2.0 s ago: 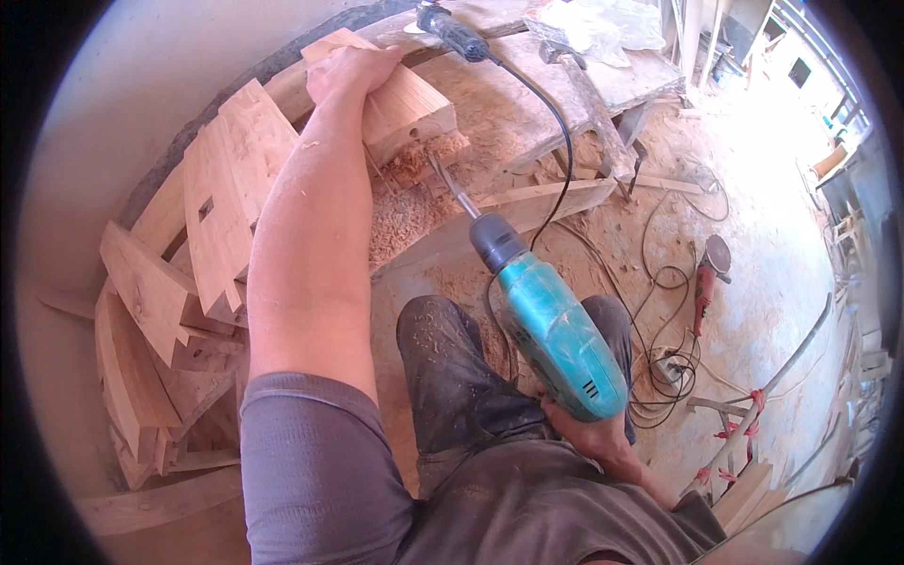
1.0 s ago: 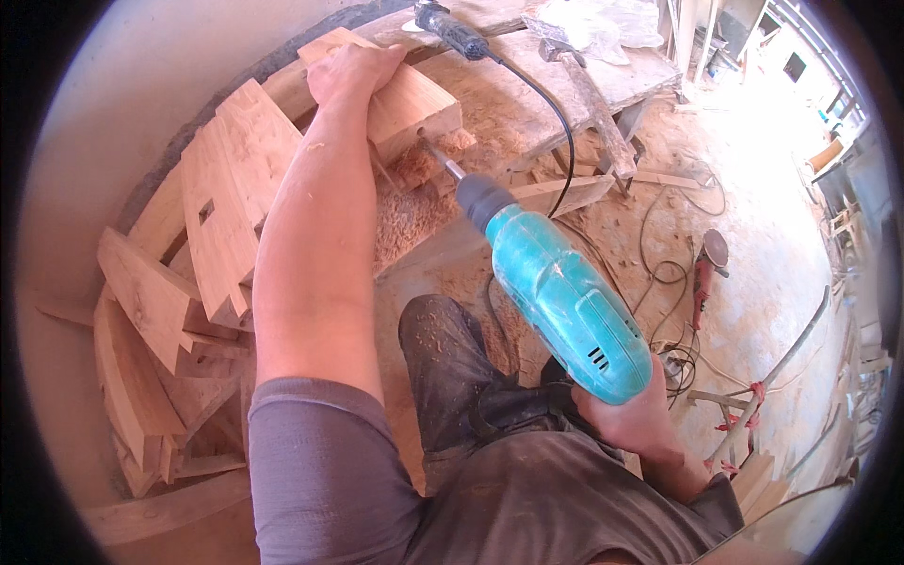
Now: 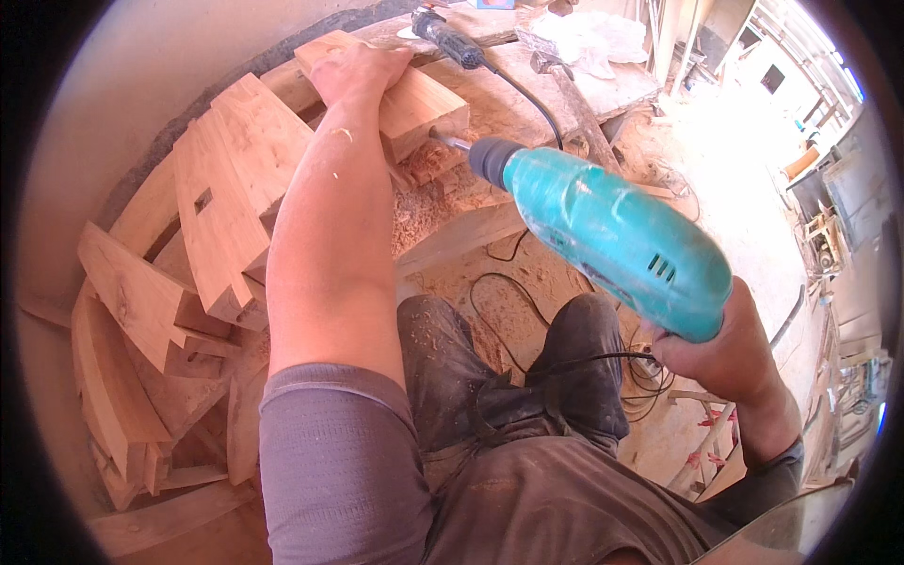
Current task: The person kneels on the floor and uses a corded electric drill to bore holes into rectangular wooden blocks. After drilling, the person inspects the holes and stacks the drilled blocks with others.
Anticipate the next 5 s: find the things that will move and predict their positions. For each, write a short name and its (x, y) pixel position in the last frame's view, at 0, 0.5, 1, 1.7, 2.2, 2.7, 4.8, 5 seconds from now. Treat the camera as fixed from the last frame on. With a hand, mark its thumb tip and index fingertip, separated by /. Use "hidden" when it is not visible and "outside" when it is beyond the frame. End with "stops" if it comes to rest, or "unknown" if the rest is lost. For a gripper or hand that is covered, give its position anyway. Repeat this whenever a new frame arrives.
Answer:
teal corded electric drill: (607, 237) (611, 243) (548, 293) (554, 314) (535, 304) (519, 309) (606, 215) (618, 197)
left hand: (404, 54)/(367, 65) (408, 52)/(369, 66) (403, 53)/(355, 69) (400, 55)/(349, 66) (402, 53)/(352, 65) (400, 54)/(350, 61) (407, 54)/(362, 61) (406, 50)/(365, 61)
right hand: (661, 334)/(661, 321) (643, 346)/(639, 315) (547, 375)/(550, 350) (557, 386)/(561, 381) (542, 373)/(545, 371) (522, 375)/(524, 363) (674, 321)/(673, 304) (688, 302)/(691, 289)

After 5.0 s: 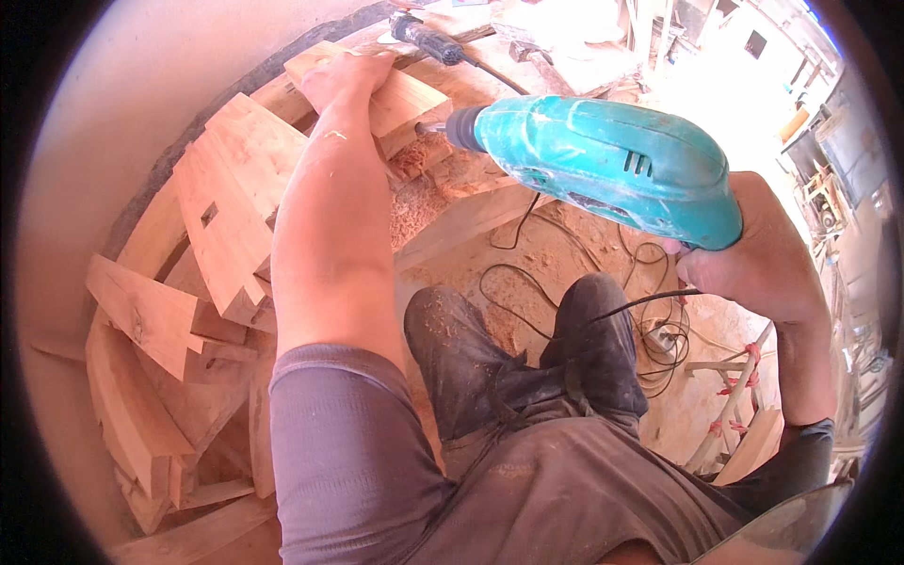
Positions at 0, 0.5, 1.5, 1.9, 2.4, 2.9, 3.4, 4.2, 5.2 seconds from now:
teal corded electric drill: (600, 162) (599, 209) (526, 287) (529, 293) (539, 283) (518, 291) (523, 298) (544, 275) (604, 153)
right hand: (682, 255)/(683, 242) (656, 300)/(650, 277) (532, 357)/(534, 346) (530, 380)/(537, 375) (537, 375)/(540, 367) (515, 360)/(519, 350) (519, 362)/(519, 353) (566, 369)/(559, 345) (690, 237)/(682, 214)

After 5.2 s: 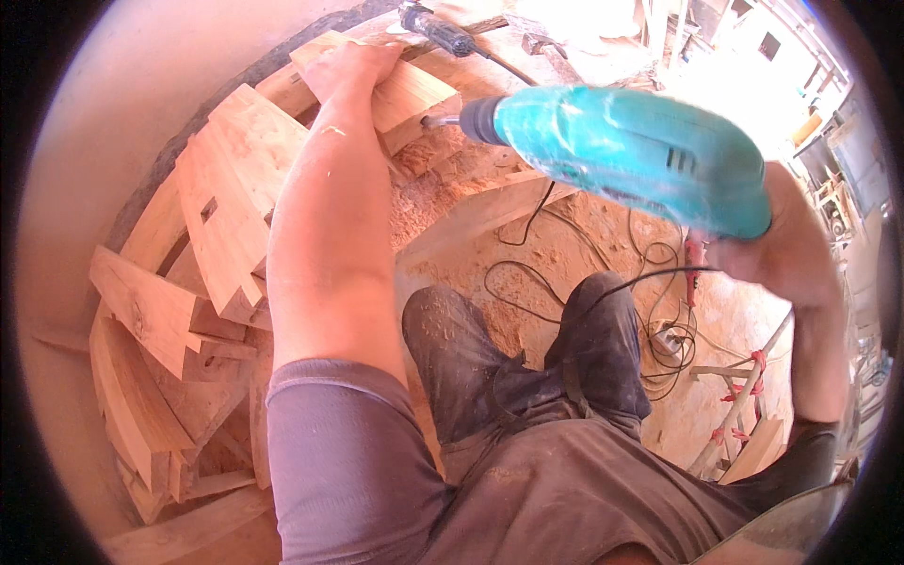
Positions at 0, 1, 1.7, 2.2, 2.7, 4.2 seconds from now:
teal corded electric drill: (621, 155) (580, 259) (535, 291) (598, 313) (649, 240) (631, 243)
wooden block with tenon: (393, 92) (385, 96) (389, 95) (370, 101) (369, 87) (338, 98)
left hand: (404, 46)/(357, 53) (395, 47)/(342, 59) (402, 45)/(355, 56) (381, 46)/(340, 57) (400, 98)/(363, 89) (366, 64)/(324, 74)
right hand: (708, 251)/(701, 225) (593, 383)/(590, 363) (557, 393)/(556, 359) (585, 397)/(583, 364) (638, 325)/(628, 279) (632, 320)/(607, 284)

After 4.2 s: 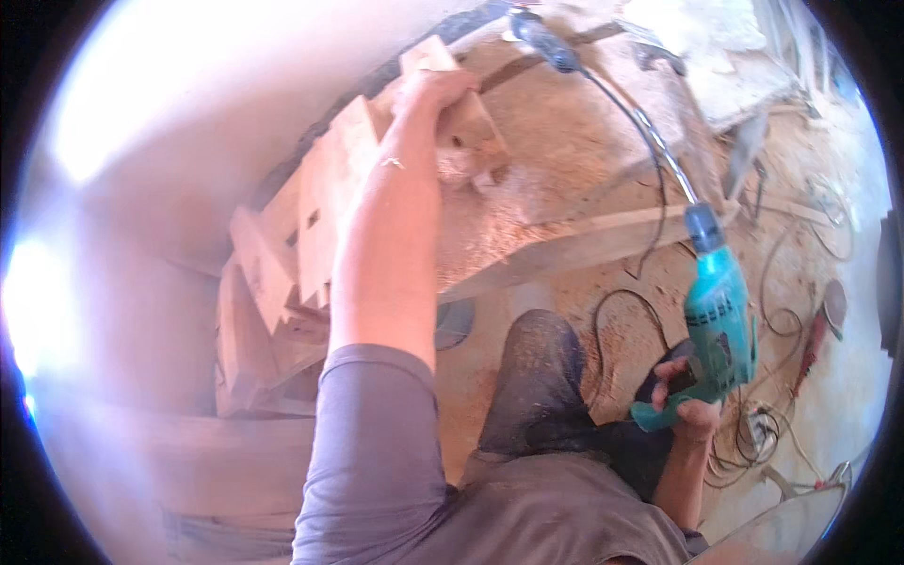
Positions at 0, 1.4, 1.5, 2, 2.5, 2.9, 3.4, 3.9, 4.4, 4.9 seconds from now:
teal corded electric drill: (718, 322) (753, 310) (747, 305) (750, 318) (743, 327) (728, 335) (745, 333) (772, 365) (760, 355) (726, 354)
wooden block with tenon: (455, 110) (314, 171) stops
wooden block with tenon: (246, 339) (246, 339) (246, 339) (248, 331) (265, 376) (291, 404) (334, 330) (503, 160) (518, 151) (500, 117)
left hand: (474, 81)/(441, 86) (249, 278)/(232, 246) (206, 341)/(191, 323) (230, 373)/(246, 364) (238, 411)/(248, 390) (307, 467)/(272, 449) (308, 462)/(320, 402) (458, 158)/(473, 149) (540, 102)/(457, 91) (508, 69)/(467, 58)
right hand: (681, 411)/(678, 360) (725, 377)/(723, 324) (721, 372)/(719, 320) (724, 382)/(725, 328) (714, 400)/(717, 350) (703, 402)/(699, 355) (713, 403)/(709, 359) (730, 430)/(734, 386) (714, 423)/(719, 375) (678, 436)/(685, 385)

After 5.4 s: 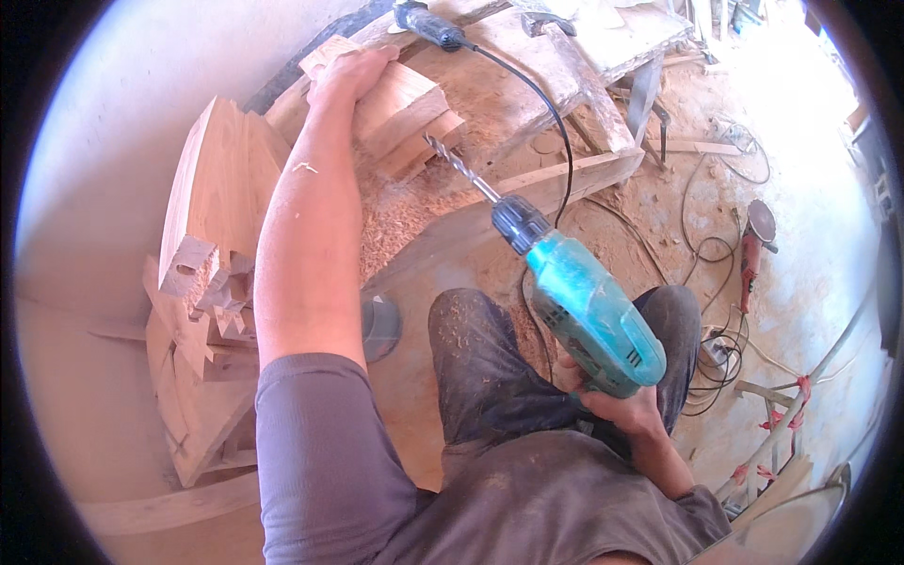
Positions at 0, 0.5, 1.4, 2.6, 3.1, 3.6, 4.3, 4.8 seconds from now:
teal corded electric drill: (589, 311) (565, 314) (596, 299) (614, 278) (554, 322) (529, 337) (552, 325) (557, 318)
right hand: (582, 398)/(579, 349) (555, 389)/(555, 370) (589, 385)/(589, 359) (614, 377)/(609, 346) (566, 392)/(582, 368) (545, 395)/(564, 366) (562, 398)/(581, 373) (566, 393)/(583, 372)

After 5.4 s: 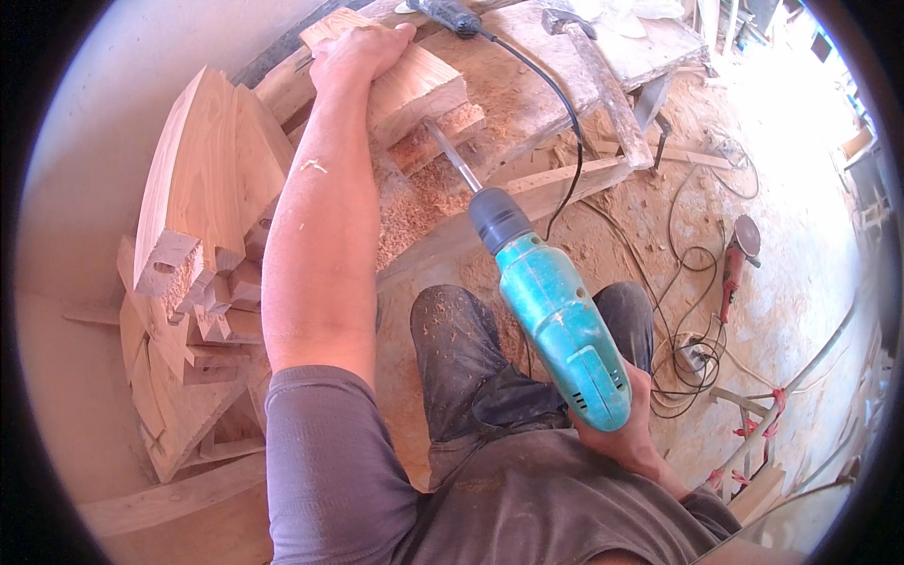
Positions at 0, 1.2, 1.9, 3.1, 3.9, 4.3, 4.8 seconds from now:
teal corded electric drill: (558, 322) (559, 303) (579, 334) (578, 322) (578, 323) (575, 324) (565, 334)
right hand: (566, 396)/(579, 375) (564, 384)/(566, 367) (572, 411)/(576, 405) (568, 406)/(571, 402) (570, 408)/(574, 402) (571, 407)/(580, 391) (582, 414)/(595, 379)

